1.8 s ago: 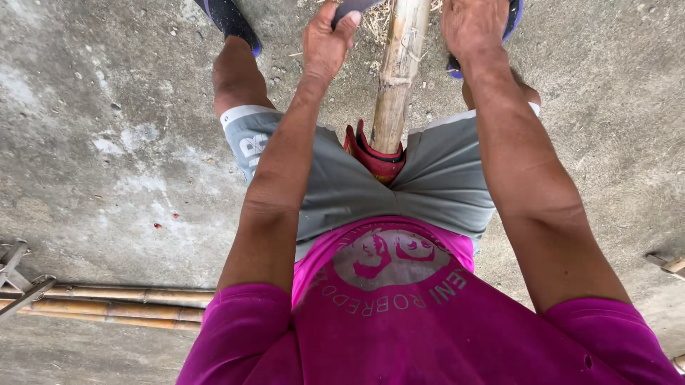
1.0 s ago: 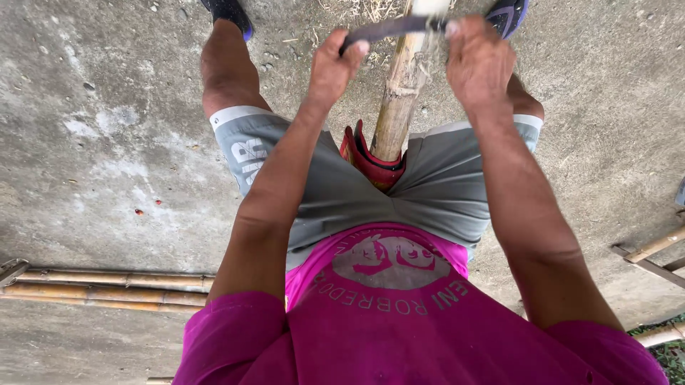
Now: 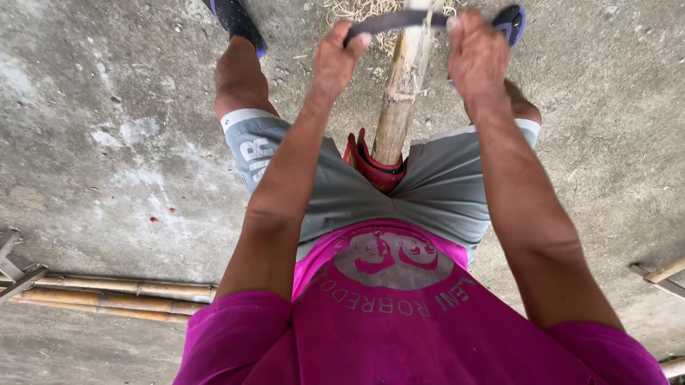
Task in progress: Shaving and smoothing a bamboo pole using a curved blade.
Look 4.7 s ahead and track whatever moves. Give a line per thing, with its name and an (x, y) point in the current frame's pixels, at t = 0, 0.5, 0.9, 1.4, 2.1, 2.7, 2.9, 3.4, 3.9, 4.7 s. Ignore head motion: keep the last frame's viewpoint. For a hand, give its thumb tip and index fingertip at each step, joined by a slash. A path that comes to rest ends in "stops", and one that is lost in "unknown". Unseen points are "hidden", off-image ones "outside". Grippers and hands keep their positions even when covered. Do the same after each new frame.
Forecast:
curved steel blade: (394, 19) (388, 49) (384, 59) (400, 35) (406, 50) (410, 48) (412, 67) (399, 43) (416, 38) (404, 16)
left hand: (366, 38)/(363, 34) (366, 56)/(358, 52) (365, 61)/(358, 66) (364, 66)/(362, 71) (377, 71)/(374, 76) (376, 71)/(371, 76) (380, 76)/(376, 79) (378, 76)/(372, 79) (382, 61)/(377, 64) (378, 43)/(366, 46)
right hand: (456, 18)/(461, 40) (444, 46)/(449, 58) (439, 55)/(444, 65) (462, 67)/(468, 56) (588, 133)/(548, 123) (585, 121)/(544, 116) (581, 113)/(541, 110) (531, 85)/(527, 86) (449, 33)/(455, 20) (452, 10)/(456, 13)

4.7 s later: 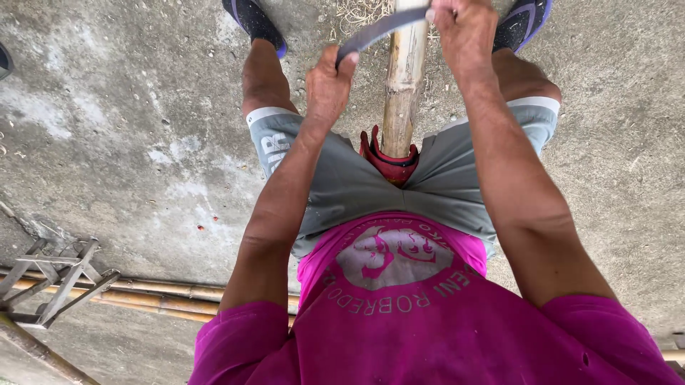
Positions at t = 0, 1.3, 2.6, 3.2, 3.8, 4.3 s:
curved steel blade: (381, 28) (391, 55) (393, 15) (402, 54) (393, 47) (395, 30)
left hand: (356, 57)/(346, 61) (368, 70)/(359, 74) (381, 37)/(367, 42) (379, 66)/(365, 68) (370, 65)/(363, 67) (373, 49)/(361, 52)
right hand: (431, 14)/(435, 16) (445, 38)/(451, 38) (459, 3)/(460, 16) (451, 43)/(455, 46) (444, 43)/(448, 41) (449, 33)/(451, 36)

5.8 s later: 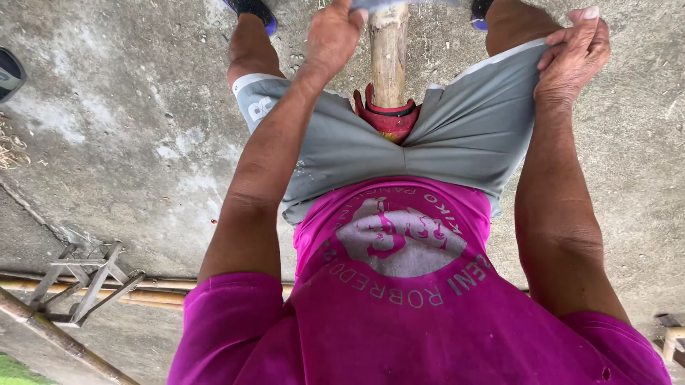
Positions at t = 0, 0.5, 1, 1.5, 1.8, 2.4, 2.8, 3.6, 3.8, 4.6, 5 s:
curved steel blade: (380, 2) (370, 1) outside outside (390, 4) (383, 8) (379, 11) (398, 38) outside outside outside
left hand: (360, 13)/(360, 5) (358, 8)/(352, 5) (346, 3)/(345, 10) (346, 6)/(351, 8) (353, 11)/(348, 12) (333, 2)/outside (355, 22)/(350, 21) (371, 62)/(362, 66) (358, 11)/(349, 13) (357, 7)/(348, 10) (357, 16)/(348, 16)
right hand: (595, 12)/(570, 16) (594, 10)/(565, 19) (591, 11)/(564, 18) (588, 9)/(562, 19) (589, 10)/(561, 18) (588, 11)/(561, 19) (593, 11)/(564, 18) (582, 15)/(560, 26) (580, 12)/(560, 27) (578, 8)/(560, 22) (575, 9)/(557, 26)

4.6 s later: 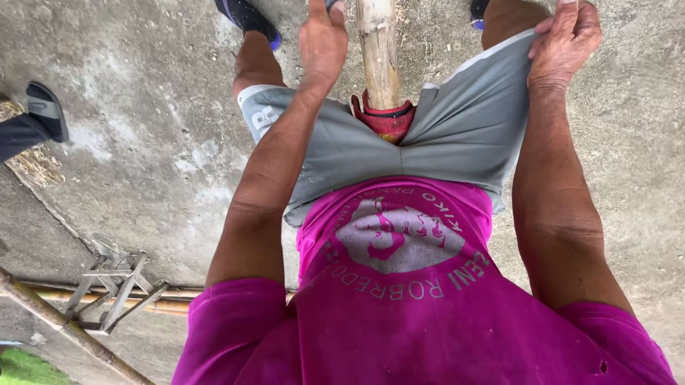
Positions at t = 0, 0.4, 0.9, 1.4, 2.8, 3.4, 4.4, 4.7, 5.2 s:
curved steel blade: (333, 3) (346, 5) (391, 36) (378, 60) (369, 20) (375, 21) (378, 21) (381, 15) (379, 13)
left hand: (346, 16)/(338, 19) (347, 24)/(338, 25) (362, 55)/(351, 53) (357, 78)/(344, 81) (345, 51)/(336, 55) (351, 52)/(343, 46) (357, 43)/(349, 43) stops
right hand: outside/(556, 10) outside/(553, 14) (502, 19)/(500, 13) (415, 50)/(425, 53) (400, 99)/(421, 76) (440, 24)/outside outside outside outside

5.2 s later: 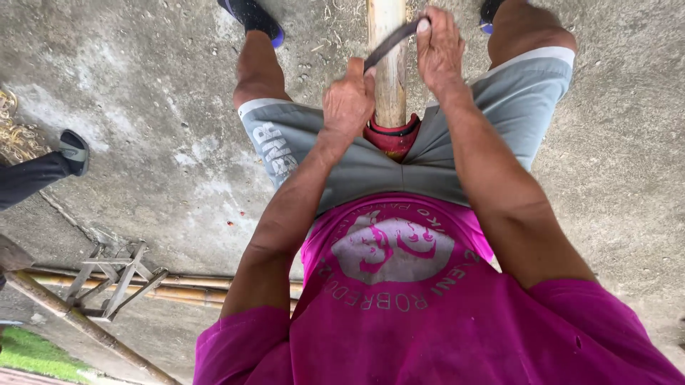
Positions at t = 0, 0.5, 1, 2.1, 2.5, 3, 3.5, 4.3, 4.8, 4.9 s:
curved steel blade: (390, 42) (384, 45) (384, 58) (375, 46) (377, 37) (379, 24) (381, 20) (378, 55) (380, 44) (382, 72)
left hand: (372, 72)/(361, 68) (366, 69)/(355, 67) (365, 79)/(354, 76) (357, 69)/(350, 72) (356, 55)/(352, 59) (363, 43)/(354, 46) (361, 39)/(358, 33) (361, 72)/(353, 69) (362, 70)/(356, 72) (361, 82)/(353, 80)
right hand: (423, 23)/(419, 20) (418, 31)/(420, 27) (417, 39)/(422, 32) (417, 20)/(432, 12) (421, 24)/(436, 15) (435, 6)/outside (433, 9)/(443, 9) (424, 27)/(438, 19) (425, 25)/(439, 17) (422, 39)/(435, 30)

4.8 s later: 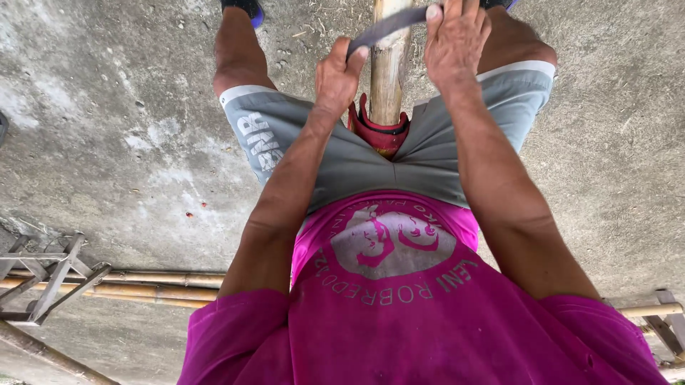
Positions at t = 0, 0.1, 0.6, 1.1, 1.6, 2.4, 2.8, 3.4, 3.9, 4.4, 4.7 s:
curved steel blade: (385, 26) (384, 56) (379, 89) (389, 36) (390, 27) (387, 34) (389, 9) (377, 44) (339, 6) (326, 9) (334, 22)
thick pale bamboo pole: (389, 62) (389, 62) (389, 62) (389, 62) (389, 62) (389, 62) (389, 62) (389, 62) (426, 11) outside (438, 9)
left hand: (365, 51)/(357, 52) (362, 64)/(353, 61) (357, 101)/(350, 98) (368, 63)/(359, 59) (371, 55)/(359, 50) (367, 56)/(357, 52) (367, 35)/(356, 35) (353, 57)/(347, 63) (322, 67)/(324, 75) (318, 69)/(319, 77) (327, 75)/(325, 81)
right hand: (433, 11)/(446, 5) (429, 25)/(441, 18) (415, 89)/(427, 85) (431, 10)/outside (430, 3)/outside (430, 5)/outside outside (427, 27)/(437, 21) outside (392, 57)/(416, 3) (392, 73)/(408, 20)

